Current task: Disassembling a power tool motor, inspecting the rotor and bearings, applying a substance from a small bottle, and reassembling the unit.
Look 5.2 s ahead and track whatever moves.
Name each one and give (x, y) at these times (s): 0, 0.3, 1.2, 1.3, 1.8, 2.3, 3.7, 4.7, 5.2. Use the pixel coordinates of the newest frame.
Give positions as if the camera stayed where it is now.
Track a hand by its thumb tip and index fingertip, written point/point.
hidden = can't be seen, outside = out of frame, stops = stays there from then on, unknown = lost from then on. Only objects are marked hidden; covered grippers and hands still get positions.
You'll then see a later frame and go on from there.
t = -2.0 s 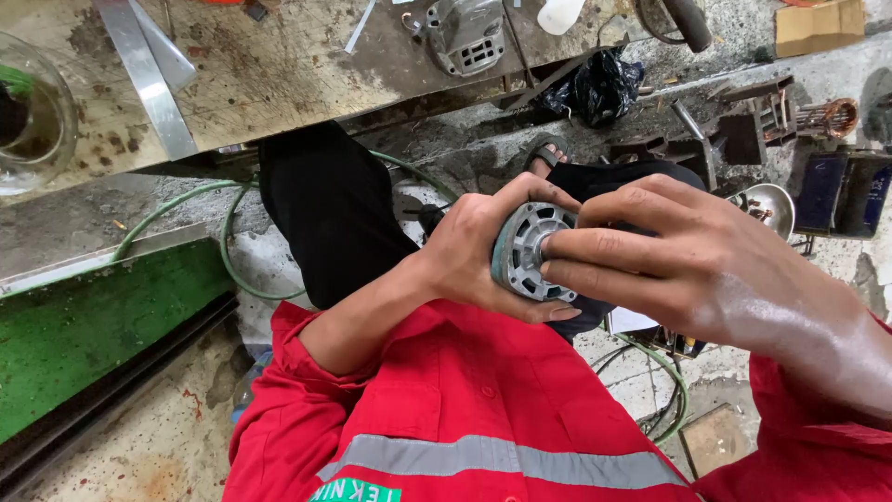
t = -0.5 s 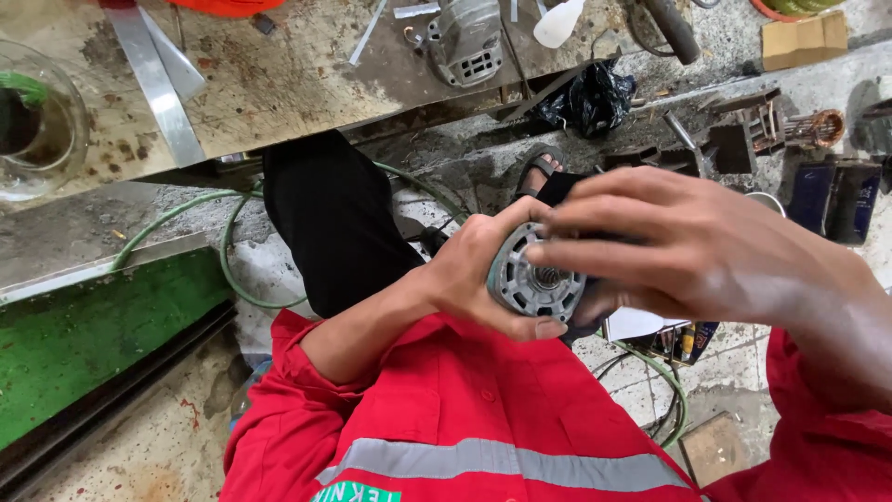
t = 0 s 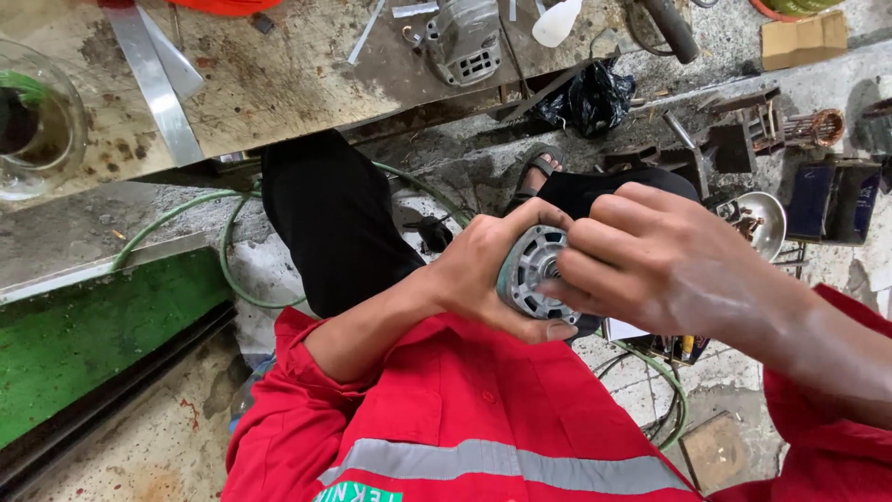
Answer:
teal motor housing: (510, 275) (508, 270) (507, 275) (505, 274) (492, 255) (492, 249) (501, 250) (499, 251) (499, 283)
rotor with fan and metal bearing plate: (548, 273) (547, 269) (547, 283) (546, 283) (533, 262) (529, 253) (541, 253) (538, 254) (537, 291)
left hand: (566, 328)/(563, 230) (563, 324)/(560, 224) (558, 335)/(571, 236) (553, 335)/(569, 234) (538, 308)/(539, 224) (537, 300)/(548, 217) (547, 299)/(557, 212) (543, 303)/(554, 216) (541, 336)/(574, 222)
right hand: (543, 291)/(579, 272) (543, 297)/(576, 257) (566, 304)/(519, 244) (567, 310)/(515, 234) (546, 264)/(519, 239) (568, 250)/(528, 242) (576, 257)/(549, 239) (559, 274)/(546, 239) (557, 319)/(502, 252)

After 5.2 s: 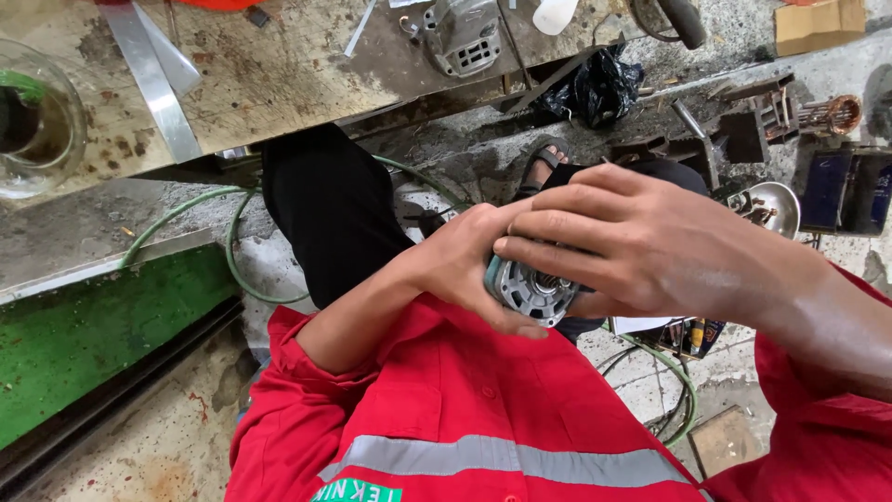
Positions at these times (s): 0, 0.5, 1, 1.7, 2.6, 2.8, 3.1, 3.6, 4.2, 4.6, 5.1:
teal motor housing: (499, 278) (492, 279) (487, 275) (506, 268) (502, 261) (497, 260) (490, 295) (489, 361) (502, 324) (501, 289) (487, 218)
rotor with fan and metal bearing plate: (538, 286) (531, 290) (520, 290) (551, 296) (674, 235) (680, 217) (690, 103) (443, 47) (407, 30) (383, 10) outside
left hand: (541, 331)/(575, 216) (531, 338)/(565, 226) (531, 327)/(552, 230) (539, 337)/(534, 253) (513, 345)/(548, 205) (507, 350)/(535, 200) (511, 400)/(532, 215) (523, 350)/(543, 299) (536, 427)/(544, 247) (527, 391)/(527, 192) (512, 298)/(471, 124)
right hand: (558, 314)/(502, 247) (545, 321)/(505, 253) (541, 308)/(491, 258) (572, 304)/(524, 253) (715, 305)/(759, 162) (708, 297)/(773, 153) (673, 191)/(791, 75) (411, 82)/(483, 5) (379, 63)/outside (342, 47)/outside (512, 119)/(491, 104)

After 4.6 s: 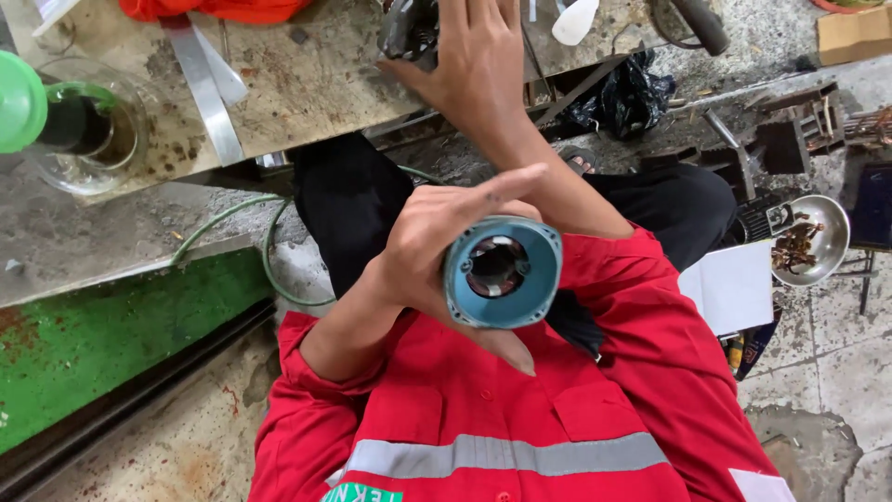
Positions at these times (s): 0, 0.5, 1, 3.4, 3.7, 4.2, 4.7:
teal motor housing: (503, 272) (496, 210) (430, 229) (460, 175) (465, 178) (471, 172) (471, 171)
rotor with fan and metal bearing plate: (408, 24) outside stops
yellow-handled screwdriver: hidden outside outside outside outside (623, 16) (663, 95)
left hand: (530, 376)/(527, 176) (520, 289)/(481, 119) (476, 278)/(400, 163) (452, 155)/(469, 161) (456, 157)/(472, 160) (460, 147)/(471, 157) (462, 147)/(479, 151)
right hand: (369, 57)/outside (523, 117)/(503, 103) (417, 256)/(428, 163) unknown

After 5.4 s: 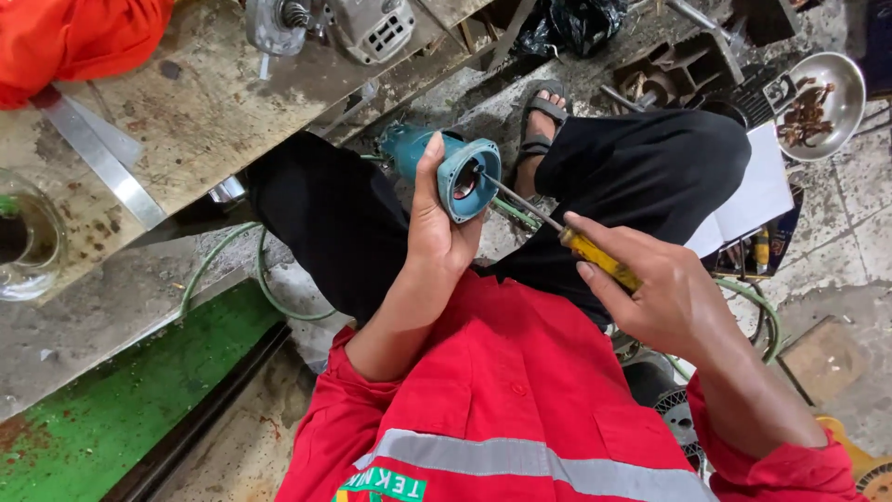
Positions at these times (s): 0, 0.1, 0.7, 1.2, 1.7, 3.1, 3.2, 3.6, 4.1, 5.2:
teal motor housing: (446, 167) (450, 170) (454, 173) (456, 172) (453, 172) (461, 198) (459, 198) (463, 199) (459, 175) (411, 168)
yellow-handled screwdriver: (573, 238) (574, 238) (575, 234) (570, 227) (559, 227) outside outside hidden hidden hidden
red-handled screwdriver: outside outside outside outside outside outside outside hidden hidden (470, 257)
left hand: (435, 144)/(457, 137) (441, 146)/(460, 139) (463, 155)/(461, 148) (461, 151)/(464, 151) (451, 148)/(455, 166) (459, 173)/(478, 179) (458, 173)/(475, 182) (454, 171)/(475, 174) (440, 152)/(468, 142) (409, 142)/(416, 160)
right hand: (582, 270)/(569, 214) (585, 268)/(573, 211) (592, 257)/(567, 211) (584, 245)/(560, 209) (576, 241)/(553, 209) unknown

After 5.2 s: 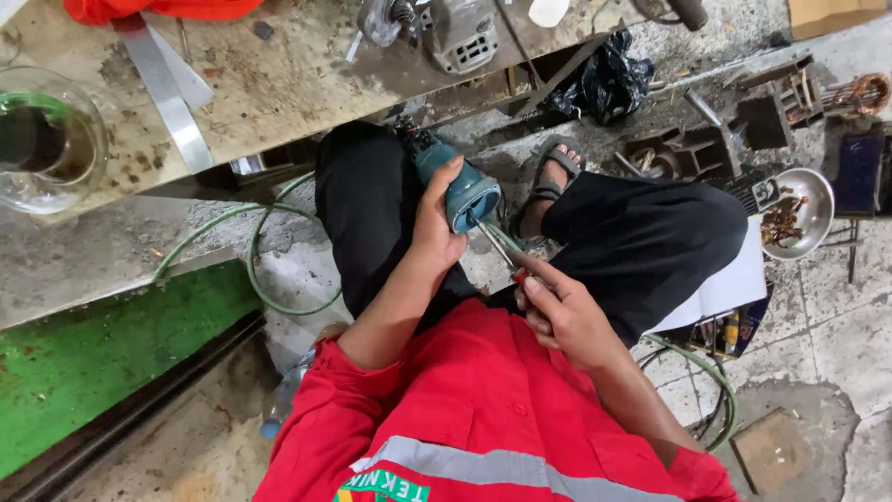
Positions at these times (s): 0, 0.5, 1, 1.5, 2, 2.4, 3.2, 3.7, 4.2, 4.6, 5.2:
teal motor housing: (456, 183) (447, 183) (453, 183) (456, 180) (456, 184) (455, 181) (469, 189) (499, 199) (475, 194) (465, 198) (460, 190)
red-handled screwdriver: (517, 272) (495, 262) (502, 256) (509, 252) (510, 255) (515, 244) (576, 225) (585, 228) (522, 285) (507, 286) (507, 252)
left hand: (462, 158)/(461, 177) (449, 158)/(446, 165) (456, 155)/(451, 163) (454, 151)/(451, 161) (449, 151)/(454, 159) (443, 148)/(448, 155) (456, 165)/(474, 172) (494, 173)/(511, 183) (471, 169)/(483, 164) (464, 179)/(472, 168) (455, 166)/(462, 168)
right hand: (527, 281)/(509, 254) (502, 269)/(490, 247) (508, 265)/(498, 242) (515, 263)/(503, 245) (514, 261)/(501, 239) (519, 253)/(508, 228) (550, 251)/(560, 233) (557, 247)/(569, 220) (526, 302)/(517, 272) (514, 297)/(501, 270) (506, 272)/(497, 250)

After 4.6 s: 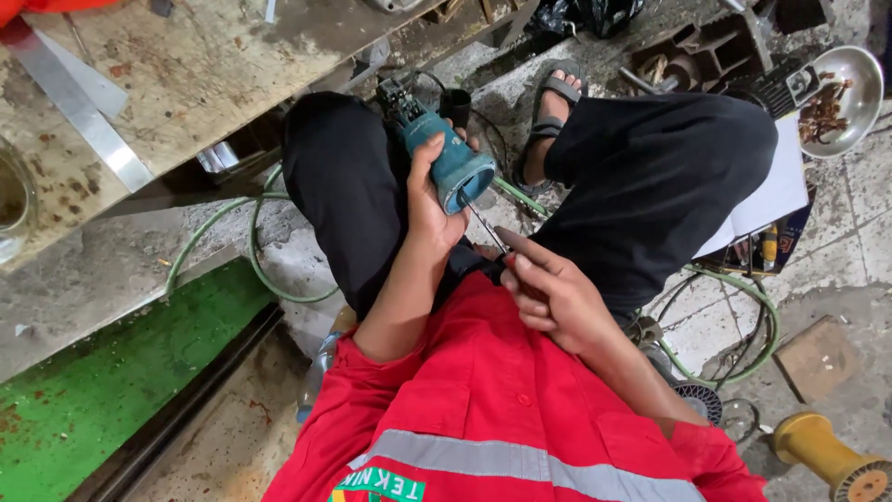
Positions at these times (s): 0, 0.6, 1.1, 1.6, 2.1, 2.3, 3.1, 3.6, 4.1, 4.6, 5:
teal motor housing: (449, 160) (442, 152) (444, 158) (460, 163) (451, 164) (457, 164) (488, 179) (507, 157) stops
red-handled screwdriver: (506, 254) (502, 218) (489, 238) (515, 258) (506, 228) (506, 244) (533, 182) (548, 132) (542, 128) stops
left hand: (442, 139)/(451, 124) (430, 125)/(440, 126) (438, 132)/(448, 137) (444, 132)/(455, 136) (438, 126)/(450, 130) (444, 136)/(455, 136) (460, 135)/(478, 149) (498, 159)/(503, 113) stops
right hand: (517, 263)/(500, 235) (504, 238)/(492, 214) (492, 242)/(482, 220) (521, 253)/(506, 232) (511, 248)/(504, 215) (510, 250)/(496, 230) (502, 206)/(521, 167) (520, 154)/(537, 140) (517, 153)/(533, 131) (513, 152)/(527, 135) (516, 147)/(528, 140)

